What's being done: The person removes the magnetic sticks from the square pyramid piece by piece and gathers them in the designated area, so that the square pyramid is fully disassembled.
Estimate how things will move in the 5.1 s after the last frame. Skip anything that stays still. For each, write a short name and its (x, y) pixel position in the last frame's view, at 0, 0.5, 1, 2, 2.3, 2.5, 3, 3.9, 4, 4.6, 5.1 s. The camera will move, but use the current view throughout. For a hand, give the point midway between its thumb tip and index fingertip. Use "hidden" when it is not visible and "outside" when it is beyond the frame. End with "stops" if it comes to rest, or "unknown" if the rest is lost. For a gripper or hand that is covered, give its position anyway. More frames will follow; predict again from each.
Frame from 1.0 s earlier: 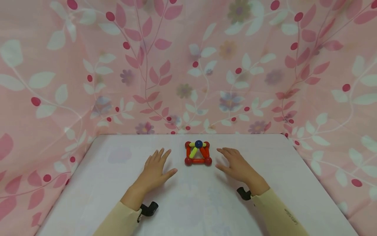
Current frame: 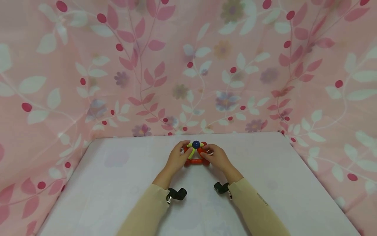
blue magnetic ball: (196, 145) (196, 145) (195, 149) (193, 150) (193, 150) (193, 150) (193, 152) (195, 157) (194, 157) (192, 156) (191, 154)
yellow magnetic stick: (191, 154) hidden hidden (190, 160) (190, 161) (190, 161) (190, 164) hidden hidden hidden hidden
yellow magnetic stick: (201, 145) (201, 145) (201, 149) (199, 150) (200, 151) (200, 151) (201, 154) (202, 160) (202, 160) (201, 160) (203, 162)
red magnetic stick: (201, 153) (200, 152) (199, 155) (201, 158) (202, 159) (202, 160) (203, 164) (200, 172) (200, 173) (199, 174) (195, 175)
red magnetic square frame: (196, 155) (196, 156) (195, 159) (196, 162) (196, 162) (196, 162) (196, 164) (196, 169) stops
left hand: (190, 145) (196, 142) (195, 147) (193, 148) (194, 148) (194, 148) (194, 151) (196, 156) (196, 157) (192, 156) (191, 153)
right hand: (200, 152) (199, 153) (197, 157) (199, 160) (200, 161) (200, 163) (203, 159) (198, 161) (198, 162) (199, 163) (200, 165)

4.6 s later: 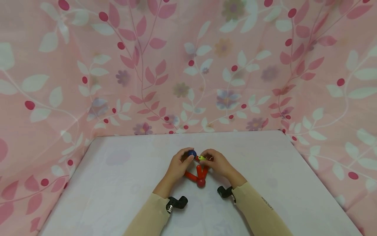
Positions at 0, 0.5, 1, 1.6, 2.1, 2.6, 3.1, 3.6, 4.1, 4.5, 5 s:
yellow magnetic stick: hidden hidden hidden hidden (186, 157) (186, 157) (188, 157) (190, 157) (192, 156) (194, 159) (194, 159)
yellow magnetic stick: hidden hidden (197, 155) (199, 157) (199, 157) (199, 157) (200, 157) (204, 159) (206, 167) (207, 171) (208, 172)
yellow magnetic stick: (202, 158) (204, 160) (202, 167) (199, 171) (199, 173) (199, 173) (198, 175) (198, 176) (192, 180) stops
red magnetic stick: (200, 172) (196, 173) (190, 174) (186, 173) (186, 173) (186, 173) (185, 172) stops
red magnetic square frame: (197, 169) (196, 170) (194, 171) (193, 171) (194, 171) (193, 171) (192, 172) (193, 172) (193, 175) stops
left hand: (193, 154) (191, 151) (193, 151) (193, 152) (194, 153) (194, 153) (187, 149) (188, 149) (190, 148) (191, 151) (192, 151)
right hand: (199, 161) (201, 163) (200, 169) (198, 170) (196, 157) (195, 158) (197, 159) (201, 161) (204, 170) (205, 174) (196, 158)

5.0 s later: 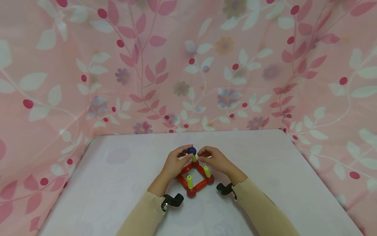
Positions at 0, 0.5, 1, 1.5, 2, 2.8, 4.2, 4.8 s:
blue magnetic ball: (192, 151) (192, 152) (185, 145) (160, 151) (139, 156) (140, 154) (167, 144) (168, 145)
left hand: (192, 151) (191, 152) (184, 146) (159, 150) (138, 155) (138, 153) (163, 143) (182, 147)

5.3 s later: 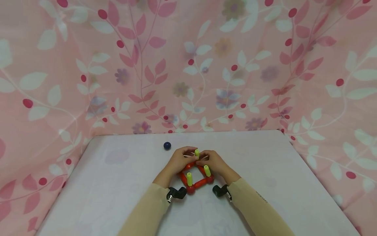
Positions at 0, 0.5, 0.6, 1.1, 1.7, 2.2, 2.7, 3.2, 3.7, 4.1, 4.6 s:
yellow magnetic stick: (197, 154) (194, 154) (190, 149) (165, 153) (137, 162) (141, 160) (139, 161) stops
yellow magnetic stick: (207, 171) (207, 171) (207, 171) (207, 171) (207, 171) (207, 169) (206, 169) (207, 169) (202, 167) (199, 166) (194, 156)
red magnetic stick: (187, 167) (187, 167) (187, 167) (187, 167) (187, 167) (184, 170) (185, 170) (185, 170) (183, 172) (182, 174) (181, 177)
red magnetic square frame: (194, 175) (194, 175) (194, 176) (195, 175) (194, 176) (193, 176) (193, 176) (194, 176) (190, 177) stops
left hand: (196, 154) (192, 151) (190, 148) (164, 150) (137, 159) (139, 159) (154, 156) (187, 160) (200, 166) (200, 167) (195, 157)
right hand: (195, 161) (194, 162) (194, 162) (195, 162) (194, 162) (191, 162) (200, 159) (207, 174) (203, 172) (200, 171) (199, 171)

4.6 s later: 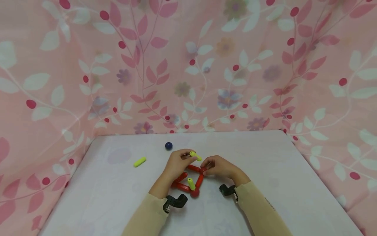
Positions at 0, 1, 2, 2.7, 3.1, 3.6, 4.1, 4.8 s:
yellow magnetic stick: (196, 156) (146, 164) (139, 166) stops
yellow magnetic stick: (191, 184) (197, 179) (202, 173) (202, 173) (202, 173) (202, 173) (202, 172) (187, 157)
red magnetic stick: (182, 177) (185, 176) (189, 174) stops
red magnetic square frame: (189, 179) (191, 175) (194, 172) stops
left hand: (196, 157) (145, 166) (139, 167) (151, 165) (177, 171) (196, 171) (203, 174) (188, 157)
right hand: (201, 172) (203, 166) (201, 160) (203, 158) (207, 171) (205, 179) stops

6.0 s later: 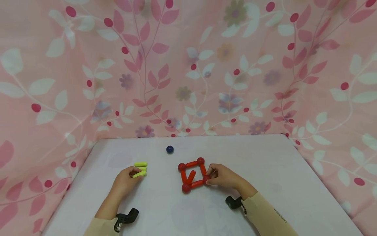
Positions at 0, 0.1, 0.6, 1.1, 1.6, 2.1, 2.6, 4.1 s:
red magnetic stick: (191, 178) (191, 178) (193, 178) (195, 181) (196, 183) (197, 183) (198, 182) (169, 169)
left hand: (140, 176) (139, 176) (138, 175) (165, 179) (189, 177) (197, 180) (198, 180) (168, 169)

